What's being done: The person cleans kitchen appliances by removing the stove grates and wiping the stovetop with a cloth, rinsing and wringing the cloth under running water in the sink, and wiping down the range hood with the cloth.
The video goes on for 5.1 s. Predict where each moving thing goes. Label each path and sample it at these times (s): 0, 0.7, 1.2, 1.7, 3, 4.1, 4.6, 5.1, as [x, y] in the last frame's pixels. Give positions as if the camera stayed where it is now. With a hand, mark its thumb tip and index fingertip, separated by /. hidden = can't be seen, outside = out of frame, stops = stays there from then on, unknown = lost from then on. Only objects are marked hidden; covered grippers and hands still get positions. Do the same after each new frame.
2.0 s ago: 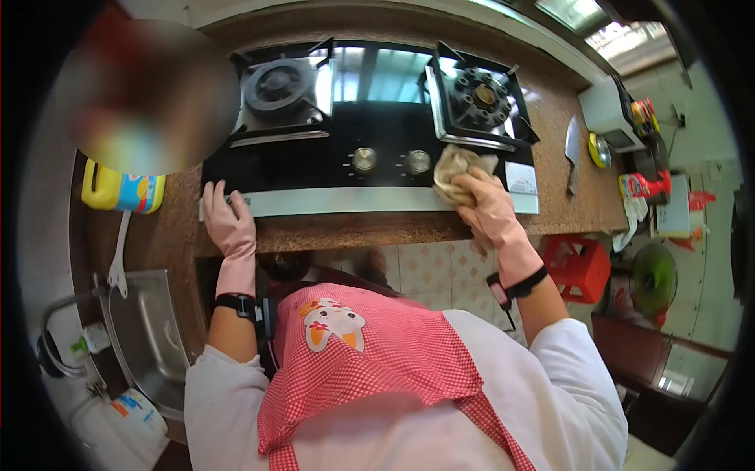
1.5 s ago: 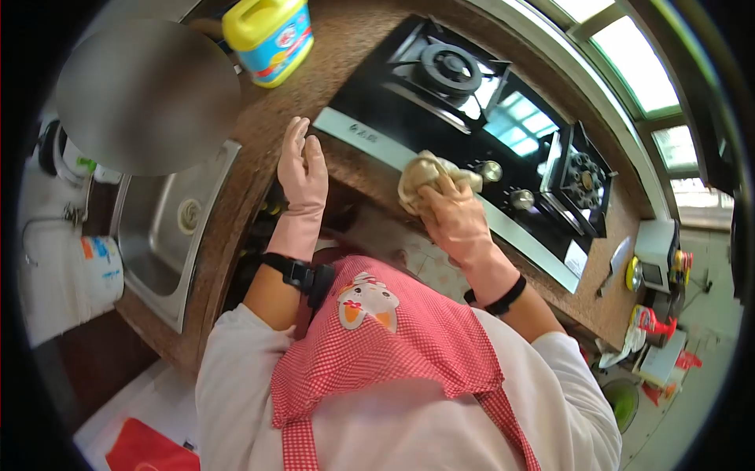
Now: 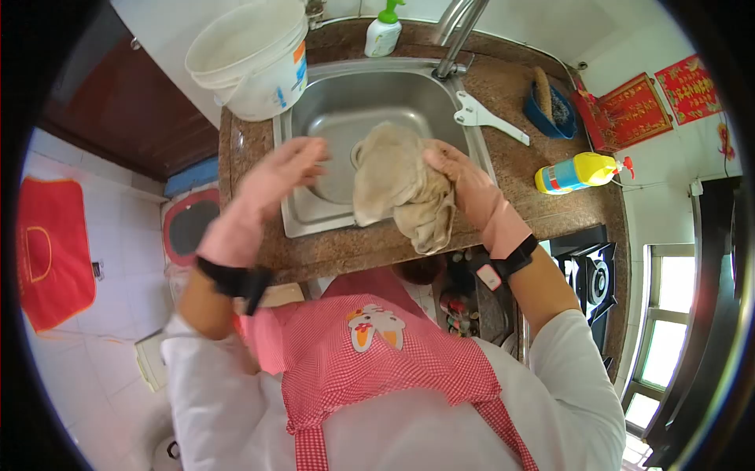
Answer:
beige cleaning cloth: [401, 183] [402, 110] [400, 112] [404, 98] [402, 110] [388, 117] [390, 122] [395, 111]
left hand: [314, 145]/[323, 143] [391, 99]/[382, 97] [387, 99]/[376, 98] [395, 86]/[379, 88] [369, 112]/[362, 113] [371, 107]/[380, 108] [378, 104]/[369, 109] [377, 82]/[369, 86]
right hand: [431, 154]/[414, 150] [469, 60]/[473, 50] [470, 71]/[468, 70] [416, 95]/[401, 97] [411, 81]/[411, 79] [382, 108]/[390, 106] [405, 95]/[406, 99] [416, 88]/[412, 91]

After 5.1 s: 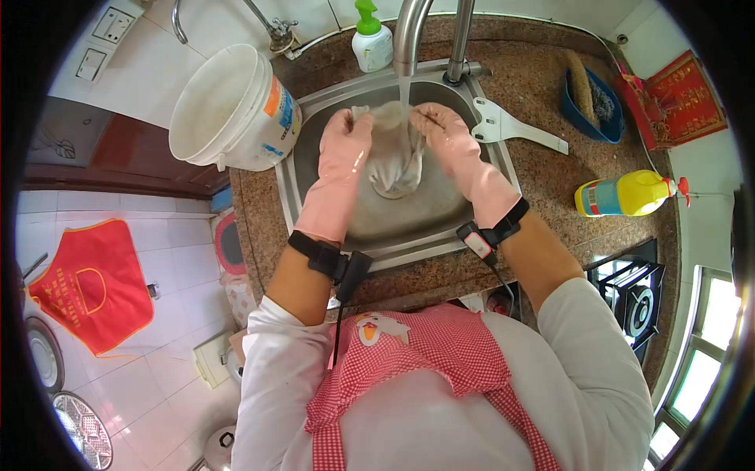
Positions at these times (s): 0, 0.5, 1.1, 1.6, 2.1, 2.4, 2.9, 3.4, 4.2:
beige cleaning cloth: [393, 147] [398, 147] [388, 132] [389, 143] [392, 146] [386, 133] [398, 120] [402, 112] [379, 119]
left hand: [365, 116]/[361, 119] [379, 134]/[380, 134] [341, 118]/[355, 114] [395, 173]/[387, 145] [398, 141]/[385, 131] [381, 112]/[409, 127] [387, 99]/[408, 98] [382, 99]/[390, 102] [339, 97]/[366, 93]
right hand: [411, 117]/[410, 119] [393, 101]/[400, 113] [425, 109]/[404, 123] [381, 124]/[399, 118] [400, 112]/[396, 112] [376, 146]/[381, 97] [377, 138]/[383, 100] [390, 98]/[391, 95] [416, 142]/[412, 130]

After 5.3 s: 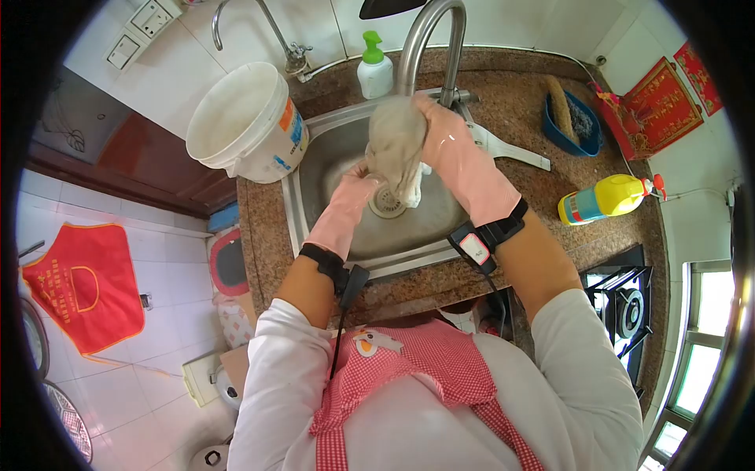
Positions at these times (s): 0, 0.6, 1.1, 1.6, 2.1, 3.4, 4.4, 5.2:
beige cleaning cloth: [396, 147] [391, 168] [389, 164] [400, 165] [406, 157] [410, 157] [384, 162] [388, 157]
left hand: [381, 178]/[379, 159] [366, 120]/[375, 118] [359, 148]/[358, 157] [390, 153]/[394, 149] [377, 131]/[386, 135] [384, 133]/[390, 151] [368, 141]/[388, 151] [360, 132]/[394, 142]
right hand: [416, 127]/[414, 97] [424, 139]/[420, 136] [411, 133]/[405, 134] [394, 128]/[404, 136] [421, 122]/[406, 134] [411, 147]/[412, 118] [368, 156]/[379, 146] [383, 162]/[385, 135]

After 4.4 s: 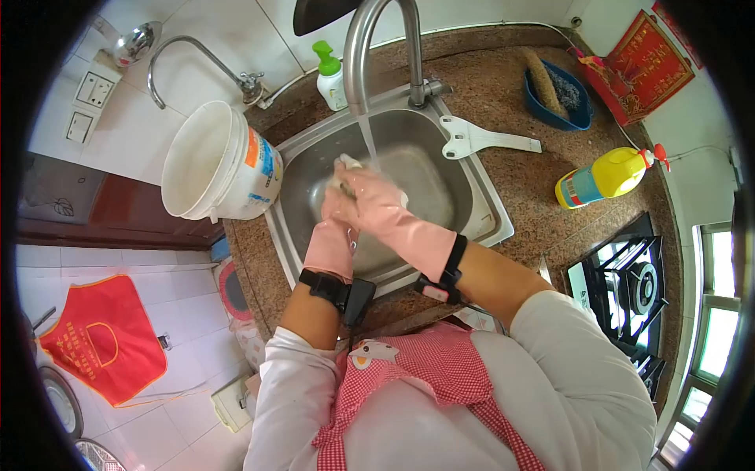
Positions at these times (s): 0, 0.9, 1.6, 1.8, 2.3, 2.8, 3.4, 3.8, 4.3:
beige cleaning cloth: [360, 179] [361, 177] [382, 144] [380, 144] [386, 168] [368, 175] [369, 176] [367, 173] [359, 185]
left hand: [340, 160]/[364, 164] [327, 156]/[366, 157] [362, 130]/[376, 128] [359, 130]/[369, 131] [354, 141]/[357, 148] [348, 134]/[362, 136] [339, 154]/[366, 157] [368, 189]/[365, 170] [370, 194]/[365, 189]
right hand: [340, 179]/[351, 164] [356, 185]/[354, 153] [360, 144]/[366, 135] [370, 134]/[372, 129] [405, 163]/[410, 135] [375, 174]/[379, 132] [344, 172]/[351, 161] [344, 147]/[362, 143] [351, 167]/[370, 153]

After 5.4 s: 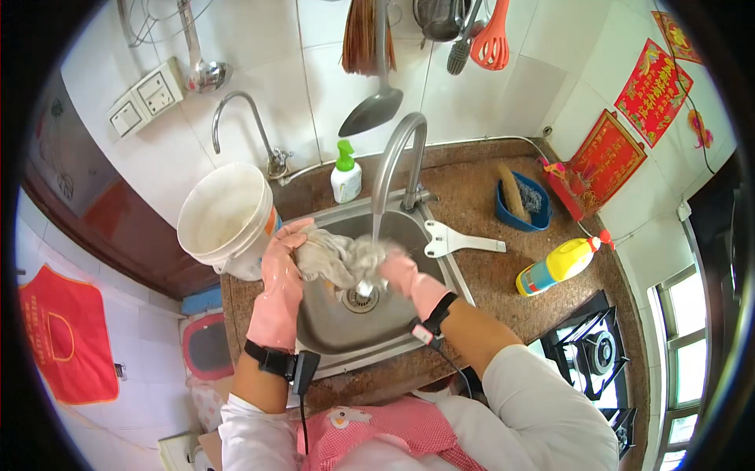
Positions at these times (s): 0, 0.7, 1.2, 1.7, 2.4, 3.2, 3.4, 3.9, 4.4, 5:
beige cleaning cloth: [339, 259] [382, 253] [371, 260] [369, 254] [373, 242] [363, 250] [360, 238] [367, 263] [366, 242] [374, 246]
left hand: [303, 233]/[313, 225] [345, 247]/[371, 251] [346, 252]/[367, 252] [390, 257]/[390, 251] [375, 250]/[385, 240] [371, 229]/[361, 222] [364, 234]/[356, 231] [406, 295]/[405, 289] [382, 264]/[380, 247] [352, 233]/[350, 242]
right hand: [374, 279]/[372, 259] [401, 258]/[397, 238] [402, 238]/[366, 234] [360, 234]/[361, 227] [375, 229]/[382, 214] [362, 244]/[355, 235] [370, 232]/[352, 234] [365, 249]/[355, 258] [373, 235]/[364, 229] [379, 239]/[382, 224]

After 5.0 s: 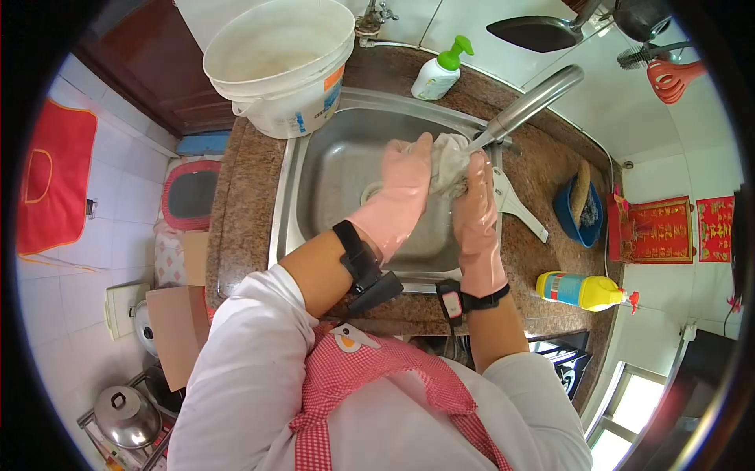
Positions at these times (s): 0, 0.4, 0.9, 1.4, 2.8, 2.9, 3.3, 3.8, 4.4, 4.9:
beige cleaning cloth: [448, 165] [452, 181] [440, 169] [449, 215] [352, 212] [348, 218] [324, 246] [342, 241] [497, 366] [511, 453]
metal faucet handle: [510, 145] [510, 145] [510, 145] [510, 145] [506, 146] [507, 138] [506, 143] [501, 138] [529, 183] [529, 183]
left hand: [428, 137]/[417, 145] [462, 203]/[460, 196] [449, 164]/[428, 148] [471, 262]/[486, 253] [362, 205]/[351, 185] [356, 211]/[343, 190] [321, 233]/[309, 209] [322, 222]/[317, 202] [509, 338]/[514, 319] [532, 430]/[531, 409]
right hand: [466, 163]/[471, 148] [463, 170]/[445, 156] [455, 173]/[457, 157] [458, 175]/[454, 193] [514, 155]/[507, 149] [517, 150]/[510, 139] [512, 157]/[517, 158] [507, 145]/[507, 134] [464, 393]/[540, 345] outside/[543, 465]

